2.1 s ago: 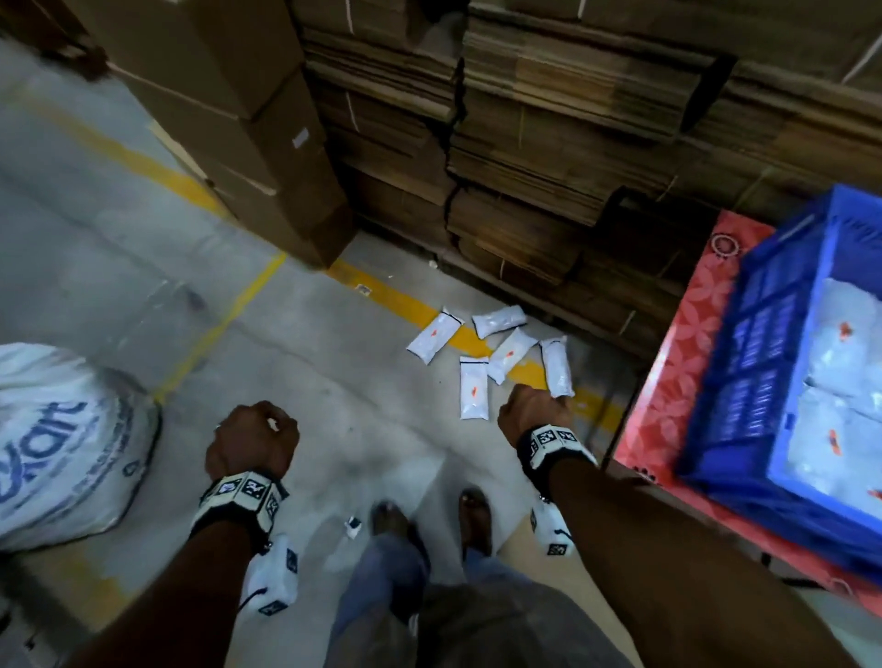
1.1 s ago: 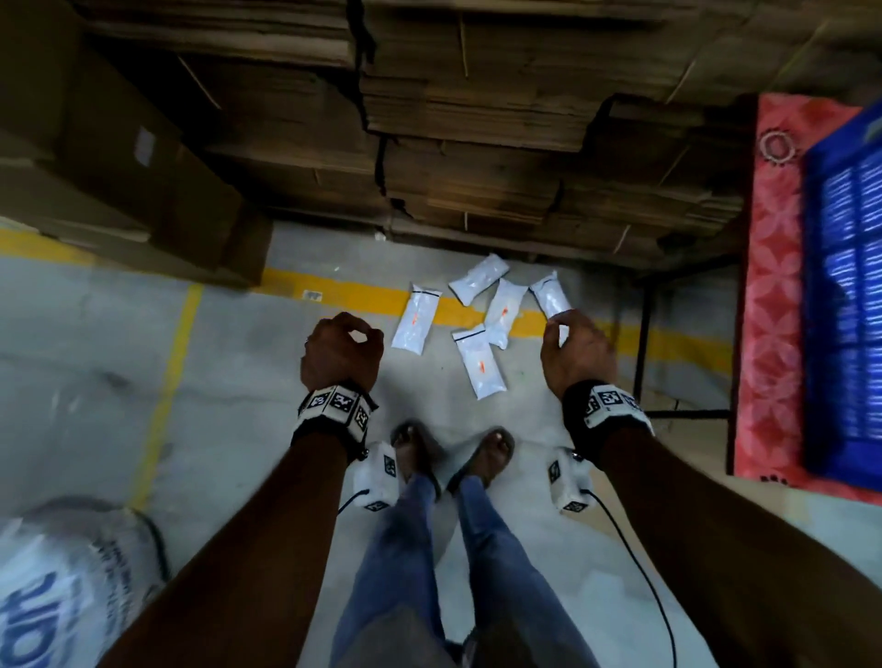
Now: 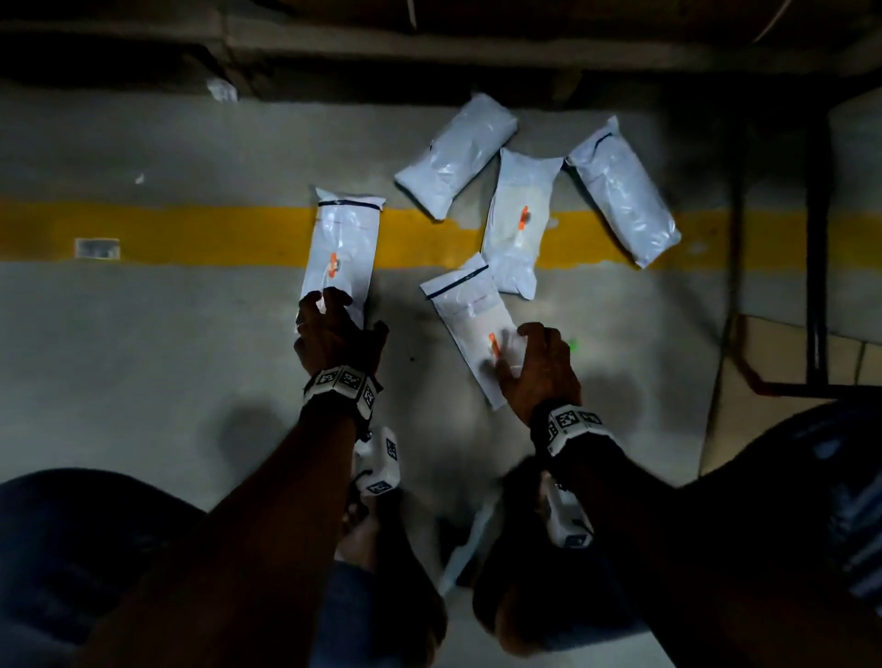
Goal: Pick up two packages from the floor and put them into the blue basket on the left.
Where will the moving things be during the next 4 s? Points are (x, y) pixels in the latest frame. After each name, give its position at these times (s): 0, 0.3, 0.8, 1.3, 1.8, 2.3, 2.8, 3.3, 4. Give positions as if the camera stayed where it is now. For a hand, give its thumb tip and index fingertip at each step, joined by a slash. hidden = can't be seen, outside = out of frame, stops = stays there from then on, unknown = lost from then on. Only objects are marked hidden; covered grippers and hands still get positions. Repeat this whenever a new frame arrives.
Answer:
white package with orange sticker: (340, 259) (342, 260) (337, 260) (346, 268) outside hidden hidden hidden hidden
white package with orange sticker: (477, 328) (472, 314) (471, 317) (461, 299) (611, 208) hidden hidden hidden hidden
left hand: (383, 325)/(347, 305) (384, 316)/(321, 288) (403, 307)/(320, 281) (396, 317)/(333, 276) (414, 331)/outside unknown
right hand: (494, 362)/(520, 333) (463, 373)/(498, 334) (471, 389)/(499, 346) (462, 365)/(497, 323) (639, 468)/(786, 286) unknown

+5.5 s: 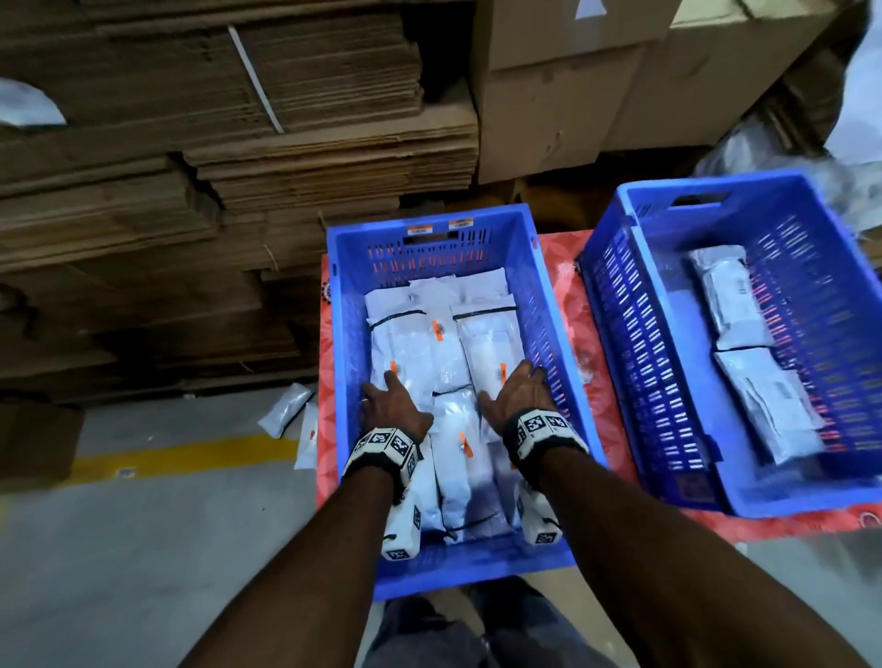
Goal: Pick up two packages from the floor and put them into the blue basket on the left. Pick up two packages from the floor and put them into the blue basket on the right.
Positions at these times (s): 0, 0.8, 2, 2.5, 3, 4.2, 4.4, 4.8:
white package with orange sticker: (492, 353) (492, 351) (501, 371) stops
left hand: (428, 415)/(387, 373) (420, 370)/(397, 345) (424, 377)/(405, 356) (419, 378)/(394, 357) (407, 348)/(407, 350) (137, 567)/(111, 537) (74, 613)/(37, 586) outside
right hand: (483, 393)/(526, 370) (486, 365)/(502, 332) (487, 380)/(504, 346) (486, 378)/(510, 349) (519, 329)/(517, 333) (220, 456)/(215, 438) (154, 480)/(160, 473) (138, 520)/(158, 521)

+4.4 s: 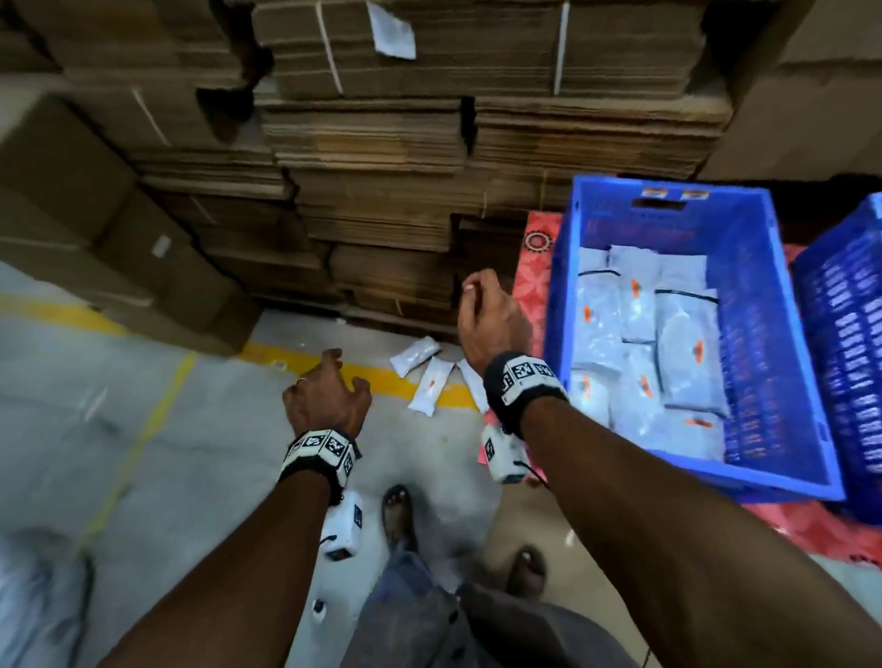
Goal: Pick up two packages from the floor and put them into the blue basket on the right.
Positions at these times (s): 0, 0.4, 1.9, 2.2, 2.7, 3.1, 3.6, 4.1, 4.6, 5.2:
white package with printed label: (415, 355) (415, 355) (415, 355) (415, 355) (417, 354) (417, 359) (407, 374) (406, 373) (408, 373) (400, 348)
white package with printed label: (473, 383) (473, 383) (473, 383) (473, 383) (474, 377) (461, 378) (453, 388) (453, 387) (454, 385) (440, 365)
left hand: (361, 379)/(340, 354) (283, 346)/(262, 319) (387, 373)/(384, 368) (397, 372)/(394, 365) (417, 375)/(406, 350) (416, 378)/(405, 370) (400, 376)/(387, 372) (413, 385)/(393, 376) (415, 390)/(394, 378) (402, 371)/(381, 350)
right hand: (470, 289)/(468, 289) (388, 346)/(393, 357) (435, 384)/(456, 368) (456, 401)/(477, 390) (472, 401)/(487, 386) (456, 403)/(474, 395) (461, 400)/(469, 398) (442, 401)/(465, 392) (444, 405)/(466, 392) (427, 385)/(453, 376)

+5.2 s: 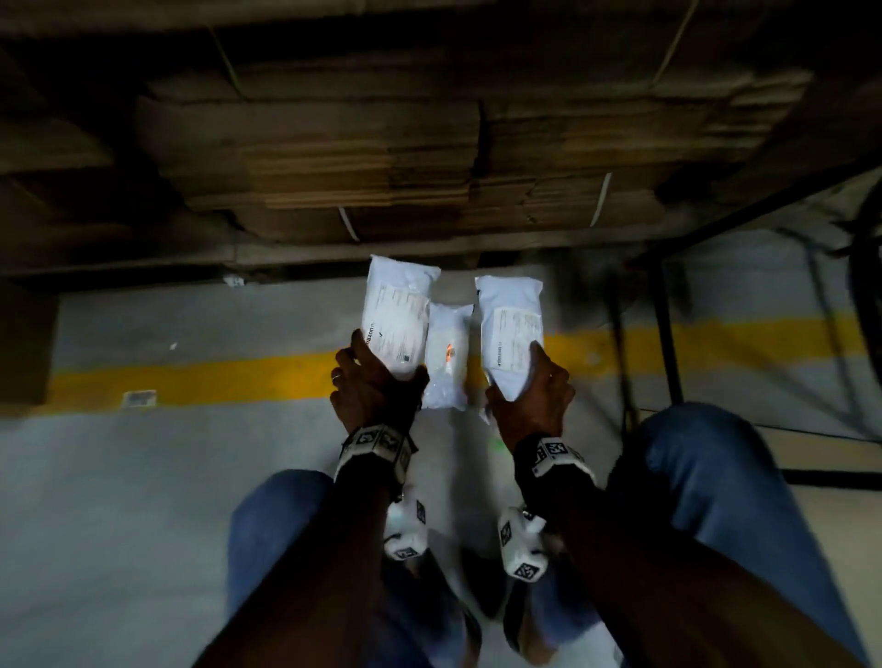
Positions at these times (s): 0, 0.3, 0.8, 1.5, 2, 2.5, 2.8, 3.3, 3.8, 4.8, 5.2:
white package with printed label: (397, 317) (373, 257) hidden hidden hidden hidden hidden hidden hidden hidden outside
white package with printed label: (510, 335) (601, 297) hidden hidden hidden hidden hidden hidden hidden hidden hidden
left hand: (423, 372)/(357, 336) (426, 377)/(297, 268) unknown
right hand: (488, 386)/(538, 347) (553, 411)/(640, 327) unknown

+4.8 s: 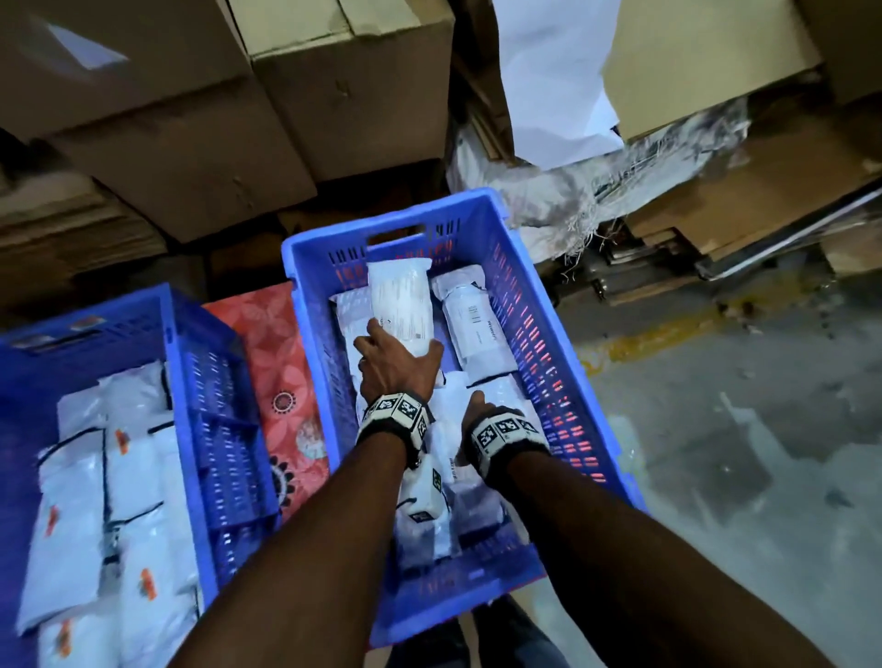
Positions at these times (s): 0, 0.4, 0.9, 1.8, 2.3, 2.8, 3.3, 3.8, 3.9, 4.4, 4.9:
white package with printed label: (402, 309) (412, 297) (423, 318) (421, 323) stops
white package with printed label: (455, 420) (469, 446) (475, 454) (462, 451) stops
left hand: (438, 342)/(378, 323) (451, 328)/(384, 311) (452, 331)/(389, 313) (428, 350)/(403, 315) (425, 352)/(402, 319) (411, 343)/(369, 324) (411, 343)/(369, 326) (422, 389)/(375, 365) (434, 421)/(377, 393) (447, 446)/(376, 421) (447, 446)/(376, 421)
right hand: (461, 445)/(488, 387) (466, 440)/(481, 385) (469, 471)/(491, 424) (472, 419)/(481, 389) (465, 443)/(489, 399) (451, 341)/(467, 303) (449, 343)/(464, 304) (475, 403)/(482, 361) (477, 433)/(497, 377) (480, 458)/(505, 397) (490, 426)/(513, 391)

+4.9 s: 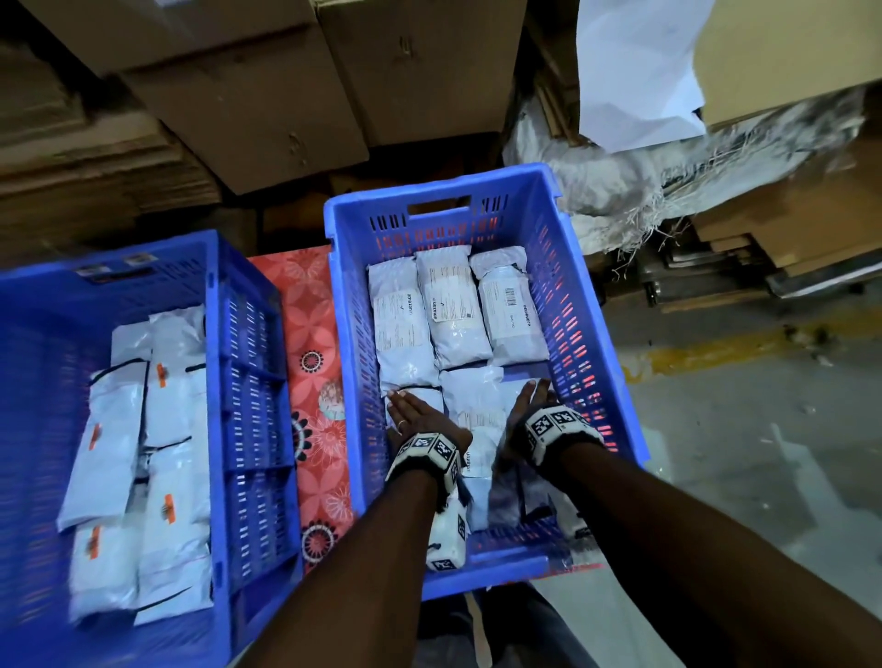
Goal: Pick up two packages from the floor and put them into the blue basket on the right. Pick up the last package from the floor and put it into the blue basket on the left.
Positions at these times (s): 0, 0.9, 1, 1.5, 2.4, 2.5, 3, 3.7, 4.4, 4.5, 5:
left hand: (465, 429)/(398, 393) (364, 379)/(362, 375) (327, 390)/(322, 386) outside outside outside outside outside outside outside (176, 477)/(164, 469)
right hand: (512, 416)/(541, 384) (457, 362)/(464, 369) (439, 357)/(451, 369) (197, 535)/(223, 474) outside outside outside outside outside/(15, 491) (40, 498)/(54, 488) (181, 458)/(186, 442)

